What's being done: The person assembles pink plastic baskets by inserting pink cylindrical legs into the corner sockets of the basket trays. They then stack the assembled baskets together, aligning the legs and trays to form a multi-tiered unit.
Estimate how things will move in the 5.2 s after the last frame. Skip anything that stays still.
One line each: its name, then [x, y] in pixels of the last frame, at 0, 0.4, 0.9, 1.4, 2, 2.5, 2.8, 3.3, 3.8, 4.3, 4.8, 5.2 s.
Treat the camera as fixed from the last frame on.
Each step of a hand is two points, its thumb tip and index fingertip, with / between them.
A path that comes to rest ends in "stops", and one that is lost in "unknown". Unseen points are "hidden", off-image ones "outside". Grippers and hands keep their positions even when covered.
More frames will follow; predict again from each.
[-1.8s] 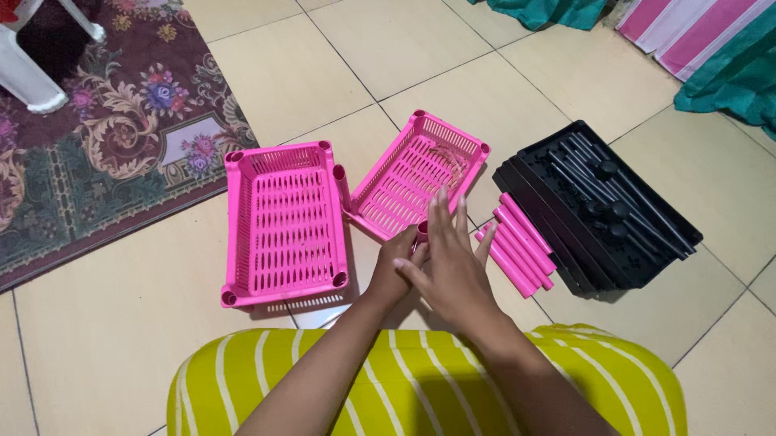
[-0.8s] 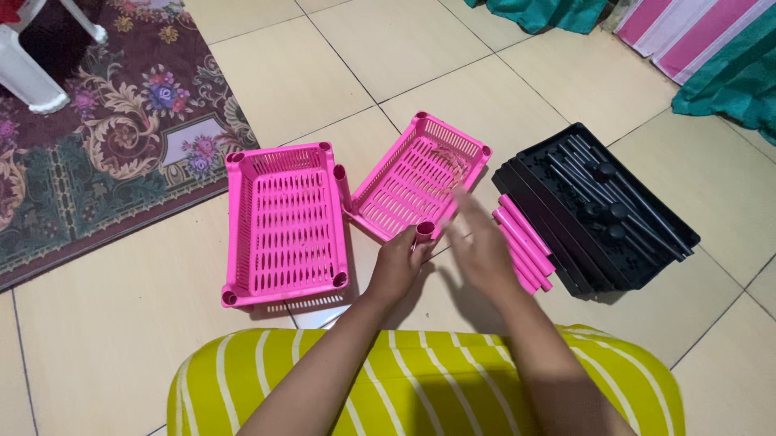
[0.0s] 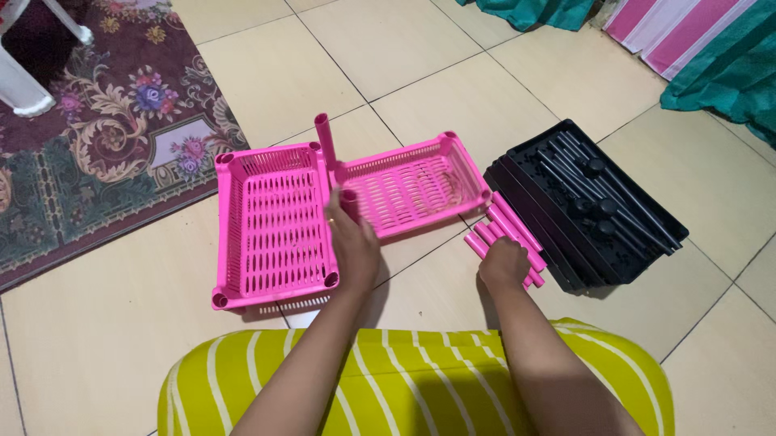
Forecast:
pink basket tray with rubber bands inside: [410, 188] [407, 196] [406, 195] [404, 194] [406, 193] [406, 201] [409, 202] [414, 205] [404, 196] [402, 185] stops
pink cylindrical leg: [349, 206] [332, 200] [331, 201] [331, 197] [328, 191] [327, 174] [325, 173] [330, 175] [321, 171] [318, 164] [327, 176] [331, 176]
pink cylindrical leg: [326, 142] [341, 126] [340, 126] [339, 123] [345, 117] [368, 110] [367, 110] [371, 116] [363, 109] [355, 104] [346, 108] [348, 109]
pink cylindrical leg: [480, 248] [486, 250] [529, 217] [472, 213] [438, 170] [457, 190] [503, 156] [513, 257] [455, 274] [453, 262] [522, 199] [502, 207]
left hand: [363, 221]/[335, 186] [420, 252]/[423, 223] [393, 264]/[400, 224] [394, 251]/[392, 228] [389, 258]/[389, 223] [390, 260]/[393, 224] [387, 261]/[392, 225] [407, 279]/[394, 265] [347, 306]/[339, 298] [310, 303]/[321, 302] [368, 277]/[365, 263] [395, 286]/[392, 272]
right hand: [491, 260]/[500, 250] [487, 266]/[501, 259] [527, 221]/[541, 203] [506, 200]/[505, 207] [450, 223]/[454, 217] [448, 200]/[448, 197] [495, 150]/[516, 147] [510, 234]/[519, 235] [447, 251]/[444, 251] [456, 234]/[445, 243] [523, 187]/[528, 192] [496, 198]/[505, 200]

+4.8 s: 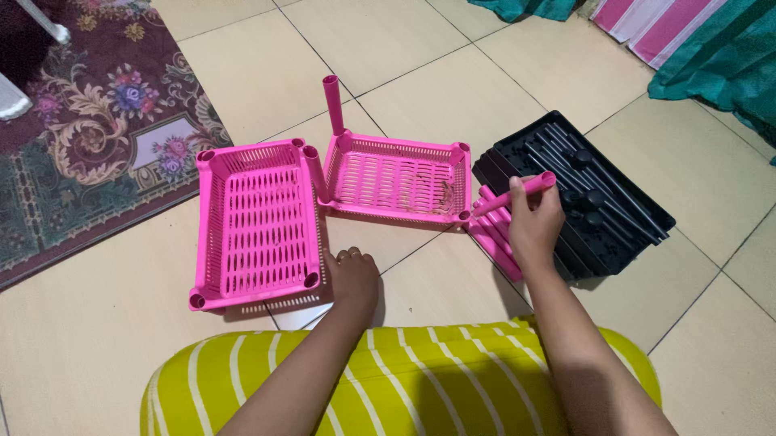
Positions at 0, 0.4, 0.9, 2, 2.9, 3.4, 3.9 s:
pink basket tray with rubber bands inside: [395, 180] [396, 182] [405, 183] [402, 184] [412, 201] [407, 183] [402, 163]
pink cylindrical leg: [316, 174] [320, 174] [326, 126] [329, 121] [331, 148] [314, 134] [438, 254]
pink cylindrical leg: [333, 104] [336, 106] [386, 86] [397, 89] [393, 103] [369, 60] [501, 157]
pink cylindrical leg: [513, 194] [493, 203] [456, 217] [457, 211] [487, 291] [486, 280] [486, 280]
left hand: [361, 276]/[358, 262] [388, 284]/[385, 270] [421, 273]/[417, 250] [423, 253]/[422, 258] [426, 263]/[429, 276] [377, 192]/[314, 187] [390, 203]/[354, 174]
right hand: [514, 181]/[519, 186] [487, 193]/[497, 195] [450, 206]/[478, 193] [452, 199]/[475, 188] [448, 249]/[454, 266] [469, 236]/[461, 222] [462, 202]/[436, 213]

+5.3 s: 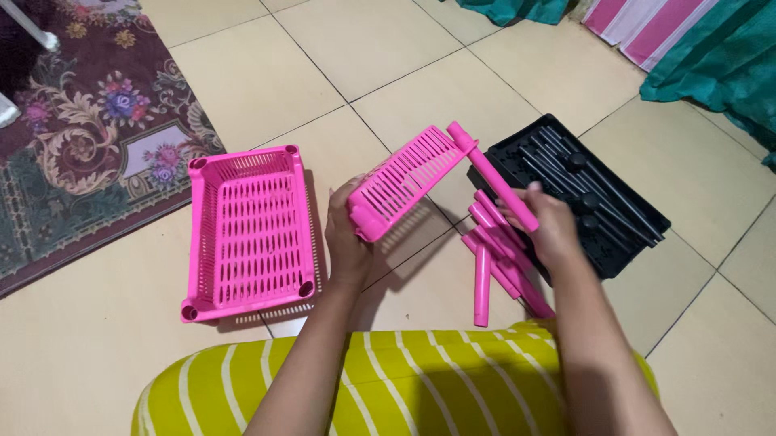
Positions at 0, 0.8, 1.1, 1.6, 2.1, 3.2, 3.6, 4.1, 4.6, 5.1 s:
pink basket tray with rubber bands inside: [406, 182] [420, 203] [417, 202] [418, 201] [417, 199] [416, 196] [379, 174] [440, 170] [368, 212] [308, 220]
pink slotted basket tray: [250, 233] [250, 233] [250, 233] [250, 233] [250, 233] [250, 233] [250, 233] [251, 229] [291, 126] [445, 172]
pink slotted basket tray: hidden hidden hidden hidden hidden hidden hidden hidden [236, 144] [240, 159]
pink cylindrical leg: [503, 190] [497, 204] [498, 205] [498, 201] [497, 205] [499, 219] [509, 230] [522, 243] [535, 257] [535, 257]
left hand: [376, 209]/[355, 184] [379, 217]/[370, 188] [384, 219]/[367, 191] [381, 218]/[367, 189] [375, 215]/[364, 187] [372, 209]/[359, 185] [321, 190]/[314, 185] [316, 236]/[302, 234] [325, 197]/[315, 183] [399, 238]/[406, 222]
right hand: [536, 186]/[509, 194] [496, 183]/[486, 207] [484, 199]/[478, 190] [485, 189]/[482, 206] [479, 193]/[487, 205] [489, 229]/[490, 228] [454, 240]/[487, 175] [490, 212]/[490, 209] [414, 250]/[425, 242] [508, 195]/[474, 201]

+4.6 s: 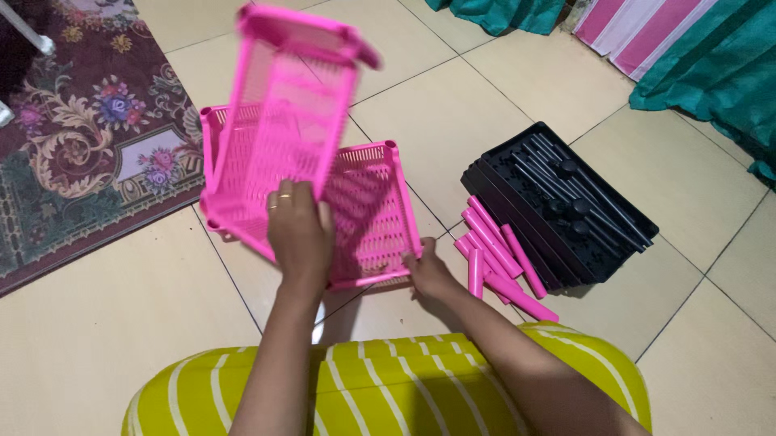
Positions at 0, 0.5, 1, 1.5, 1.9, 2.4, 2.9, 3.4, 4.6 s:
pink basket tray with rubber bands inside: [361, 218] [302, 226] [324, 220] [283, 202] [257, 201] [243, 206] stops
pink slotted basket tray: [285, 133] [437, 178] [501, 212] [430, 242] [384, 257] [383, 253] [394, 230] [400, 225] [404, 229]
pink slotted basket tray: [230, 151] [235, 166] [235, 166] [206, 155] [196, 144] [185, 148] stops
pink cylindrical leg: [475, 277] [475, 277] [475, 277] [475, 277] [475, 277] [482, 303] [504, 224] [332, 282] [308, 285]
left hand: [319, 203]/[309, 190] [392, 244]/[399, 228] [393, 261]/[388, 231] [324, 247]/[327, 240] [302, 234]/[293, 230] [302, 276]/[293, 277] [334, 263]/[331, 271] [332, 276]/[335, 279] [333, 299]/[340, 268]
right hand: [407, 256]/[419, 249] [499, 202]/[466, 208] [578, 218]/[569, 206] [496, 224]/[493, 214] [445, 243]/[440, 223] [467, 299]/[479, 295] [495, 212]/[493, 218] [360, 264]/[362, 263] [348, 278]/[382, 216]

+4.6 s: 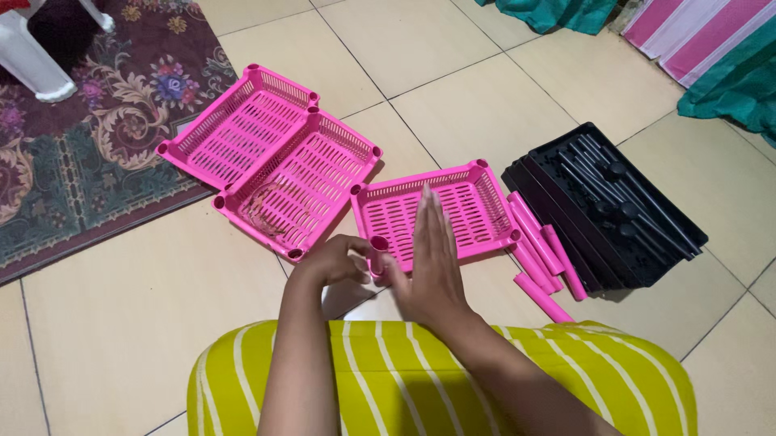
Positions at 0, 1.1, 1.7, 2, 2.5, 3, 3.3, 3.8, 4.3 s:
pink slotted basket tray: [436, 218] [437, 217] [434, 210] [370, 149] [385, 148] [427, 171] [439, 158] [432, 193] [429, 192]
pink cylindrical leg: [378, 254] [377, 255] [395, 239] [469, 184] [481, 194] [486, 171] [439, 211] [423, 241] [415, 243]
left hand: [365, 283]/[371, 254] [372, 278]/[374, 263] [335, 205]/[337, 203] [325, 182]/[332, 147] [421, 211]/[380, 154] [437, 231]/[378, 158] [420, 244]/[405, 193] [389, 266]/[382, 246] [410, 251]/[420, 247]
right hand: [386, 261]/[425, 201] [360, 288]/[369, 228] [404, 237]/[402, 208] [512, 184]/[524, 164] [521, 200]/[533, 164] [487, 172]/[512, 138] [431, 217]/[423, 188] [418, 244]/[408, 218] [395, 251]/[451, 193]

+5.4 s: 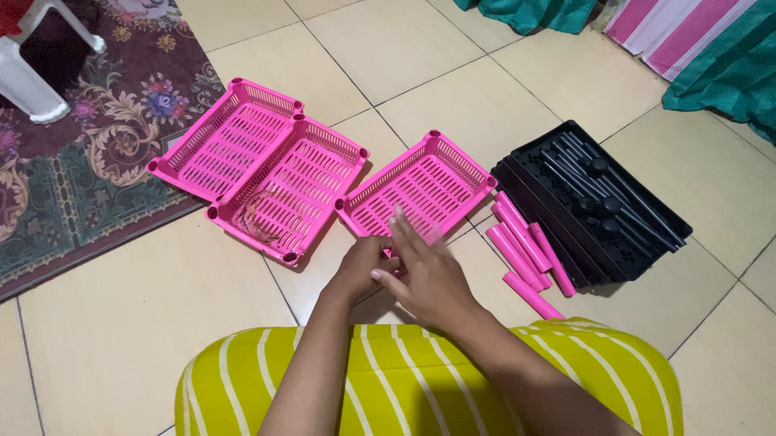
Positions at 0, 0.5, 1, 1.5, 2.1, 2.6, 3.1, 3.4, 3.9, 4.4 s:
pink slotted basket tray: [416, 196] [413, 198] [405, 208] [394, 222] [396, 219] [395, 215] stops
pink cylindrical leg: [532, 297] [532, 297] [513, 286] [505, 259] [558, 210] [504, 228] [494, 233] [480, 238] [480, 242] [501, 240]
pink cylindrical leg: [395, 252] [398, 247] [348, 239] [332, 236] [313, 232] [309, 223] stops
left hand: [399, 266]/[398, 260] [406, 262]/[400, 255] [365, 250]/[357, 240] [346, 202]/[302, 190] [411, 267]/[414, 262] [429, 273]/[427, 263] [443, 268]/[441, 264] [437, 268]/[448, 249] [476, 258]/[472, 246] [467, 256]/[471, 246]
right hand: [377, 276]/[398, 218] [500, 238]/[506, 232] [516, 279]/[518, 266] [507, 229]/[518, 222] [524, 198]/[515, 184] [474, 243]/[479, 244] [467, 248]/[476, 251] [456, 253]/[469, 250] [488, 284]/[521, 225] [470, 254]/[529, 203]

